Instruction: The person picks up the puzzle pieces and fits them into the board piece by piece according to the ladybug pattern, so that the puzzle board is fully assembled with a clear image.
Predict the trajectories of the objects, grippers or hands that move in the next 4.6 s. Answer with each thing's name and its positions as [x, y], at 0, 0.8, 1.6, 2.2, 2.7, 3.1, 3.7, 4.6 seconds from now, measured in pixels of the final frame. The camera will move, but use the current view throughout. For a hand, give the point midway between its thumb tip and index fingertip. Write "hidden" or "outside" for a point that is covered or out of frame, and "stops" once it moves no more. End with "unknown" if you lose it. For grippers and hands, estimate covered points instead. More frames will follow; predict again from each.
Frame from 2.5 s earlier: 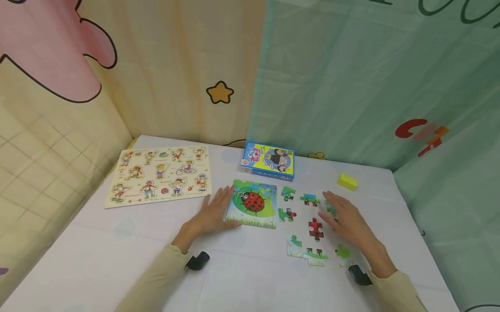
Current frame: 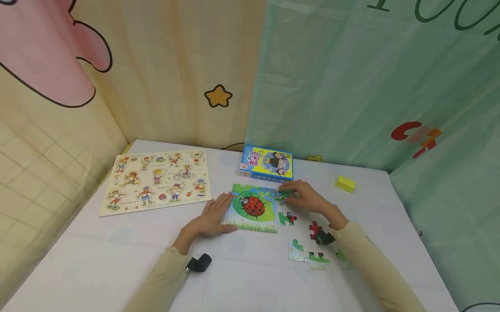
green leaf corner puzzle piece: [283, 195] [262, 192] [246, 193] [240, 190] stops
right hand: [280, 197] [253, 195] [239, 196] [239, 197] [251, 196] [277, 196] [304, 202] [300, 203]

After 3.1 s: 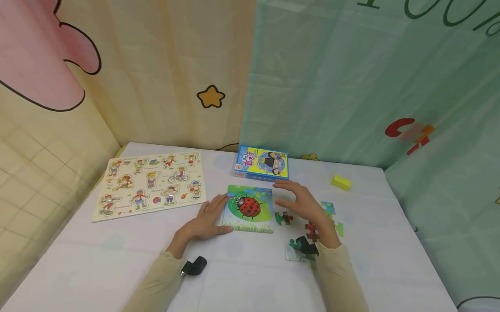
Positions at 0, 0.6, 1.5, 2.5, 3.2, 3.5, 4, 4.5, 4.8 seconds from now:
blue and green edge puzzle piece: [306, 201] [306, 200] [302, 200] [266, 197] [250, 195] stops
right hand: [273, 196] [300, 202] [296, 202] [257, 200] [242, 200] stops

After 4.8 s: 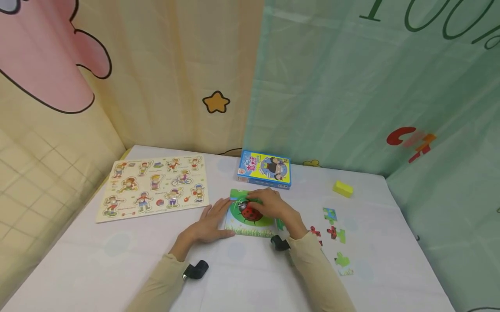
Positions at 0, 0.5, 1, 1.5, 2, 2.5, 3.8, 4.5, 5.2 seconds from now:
blue sky corner puzzle piece: [330, 214] [330, 214] [330, 214] [330, 214] [331, 213] [332, 214] [330, 209] [308, 205] [284, 201]
right hand: [246, 203] [269, 199] [301, 203] [319, 210] [328, 217] [327, 217] [324, 212] [303, 208] [278, 204]

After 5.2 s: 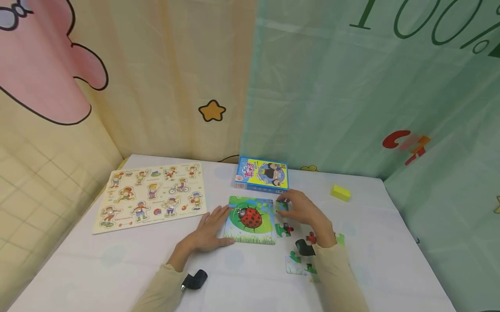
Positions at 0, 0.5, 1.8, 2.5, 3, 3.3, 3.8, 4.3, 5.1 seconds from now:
blue sky corner puzzle piece: [282, 206] [271, 204] [265, 205] stops
right hand: [276, 209] [265, 207] [257, 209] [257, 210] [266, 208] [278, 222] [284, 234] [285, 233] [278, 230]

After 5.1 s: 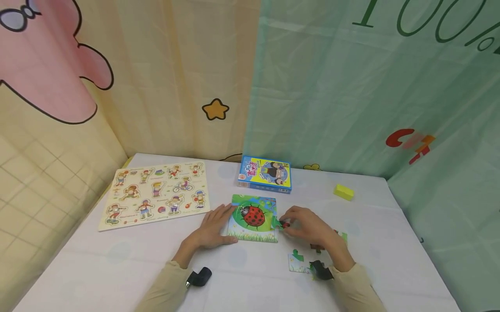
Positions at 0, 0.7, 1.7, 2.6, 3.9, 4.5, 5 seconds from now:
ladybug head puzzle piece: [281, 224] [259, 221] [244, 216] stops
right hand: [280, 228] [259, 226] [243, 220] [241, 219] [240, 220] [256, 220] [276, 223]

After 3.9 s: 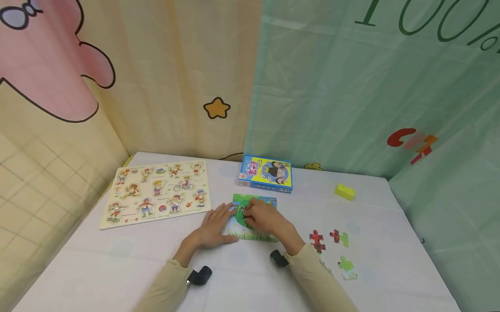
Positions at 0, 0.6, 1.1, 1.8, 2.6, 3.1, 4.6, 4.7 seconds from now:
red spotted puzzle piece: [317, 241] [317, 241] [317, 241] [317, 241] [317, 239] [317, 238] [305, 226] [303, 226]
right hand: [241, 219] [257, 219] [277, 223] [304, 231] [308, 241] [308, 240] [299, 231] [297, 231]

